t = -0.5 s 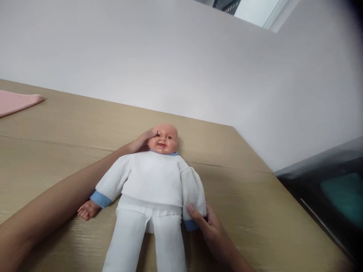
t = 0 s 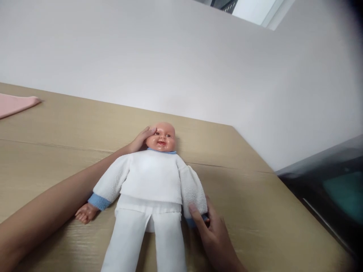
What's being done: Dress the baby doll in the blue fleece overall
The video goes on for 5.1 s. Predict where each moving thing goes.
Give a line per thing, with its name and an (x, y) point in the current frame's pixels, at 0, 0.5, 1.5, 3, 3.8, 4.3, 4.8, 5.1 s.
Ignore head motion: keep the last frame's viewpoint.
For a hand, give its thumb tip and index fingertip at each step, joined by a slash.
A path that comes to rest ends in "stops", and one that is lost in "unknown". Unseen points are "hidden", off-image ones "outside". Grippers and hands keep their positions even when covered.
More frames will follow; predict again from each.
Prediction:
baby doll: (151, 189) (151, 190) (152, 188) (147, 247) stops
left hand: (157, 127)/(165, 130) (154, 126)/(167, 133) (155, 127)/(167, 138) (160, 172)/(148, 182) outside outside outside unknown
right hand: (191, 201)/(187, 195) (191, 201)/(188, 198) (193, 200)/(192, 194) (201, 233)/(188, 250) unknown

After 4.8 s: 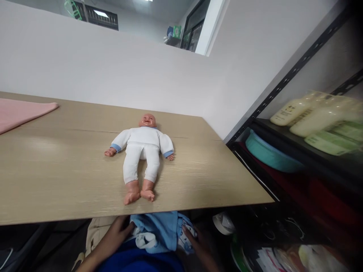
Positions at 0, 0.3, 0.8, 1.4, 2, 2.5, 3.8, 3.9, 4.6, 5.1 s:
blue fleece overall: (160, 230) (157, 238) (159, 219) (151, 202) (148, 202) (142, 189) (128, 186) (130, 190) (137, 193) (139, 192)
left hand: (138, 220)/(140, 213) (109, 258)/(124, 232) (158, 193)/(167, 167) (151, 151)/(152, 152) (149, 139)/(152, 148) (113, 131)/(125, 136) (133, 155)/(134, 161) (136, 158)/(131, 167) (132, 177)/(137, 173) (127, 180)/(133, 179)

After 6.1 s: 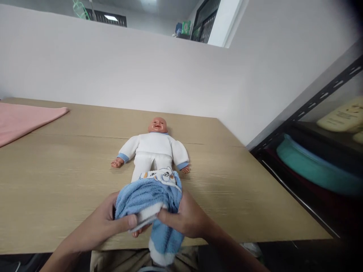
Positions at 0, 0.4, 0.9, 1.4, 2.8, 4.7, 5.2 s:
blue fleece overall: (152, 202) (150, 208) (148, 206) (150, 193) (153, 179) (164, 193) (163, 184)
left hand: (140, 219)/(145, 212) (138, 204)/(133, 194) (138, 205)/(135, 194) (140, 192)/(139, 185) (133, 181)/(138, 174) (145, 198)/(163, 189) (161, 179)/(167, 179)
right hand: (150, 217)/(144, 202) (149, 210)/(144, 204) (149, 203)/(149, 199) (150, 196)/(150, 194) (152, 192)/(151, 175) (179, 188)/(170, 185) unknown

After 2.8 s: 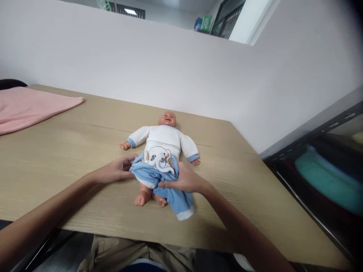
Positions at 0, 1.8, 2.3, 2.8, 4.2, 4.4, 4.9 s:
blue fleece overall: (159, 175) (170, 190) (169, 181) (169, 178) (170, 203) (171, 202) (173, 193)
left hand: (140, 174)/(144, 168) (151, 192)/(168, 186) (168, 176)/(173, 177) (149, 190)/(160, 184) (163, 195)/(171, 182) (162, 197)/(167, 185) (172, 189)/(176, 176)
right hand: (157, 188)/(157, 171) (185, 188)/(176, 184) unknown

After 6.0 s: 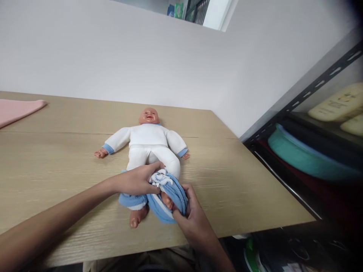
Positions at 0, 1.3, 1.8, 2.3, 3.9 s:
blue fleece overall: (162, 193) (151, 180) (150, 165) (151, 163) (150, 160)
left hand: (158, 191)/(166, 176) (129, 178)/(133, 171) (131, 143)/(131, 149) (135, 141)/(134, 144) (131, 135)/(131, 140)
right hand: (172, 207)/(174, 191) (177, 165)/(176, 168) (167, 143)/(169, 148) (164, 141)/(165, 145) (166, 136)/(168, 138)

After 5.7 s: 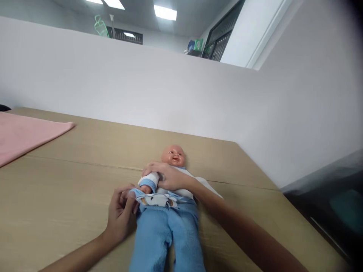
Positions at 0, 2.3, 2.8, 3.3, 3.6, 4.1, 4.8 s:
blue fleece overall: (168, 228) (169, 219) (170, 216) (172, 214) (170, 213) (171, 214) (172, 223)
right hand: (157, 184)/(143, 181) (168, 172)/(163, 167) (170, 170)/(169, 170) (174, 173)/(177, 177) (170, 174)/(171, 174) (183, 178)/(193, 182) (225, 207)/(224, 197)

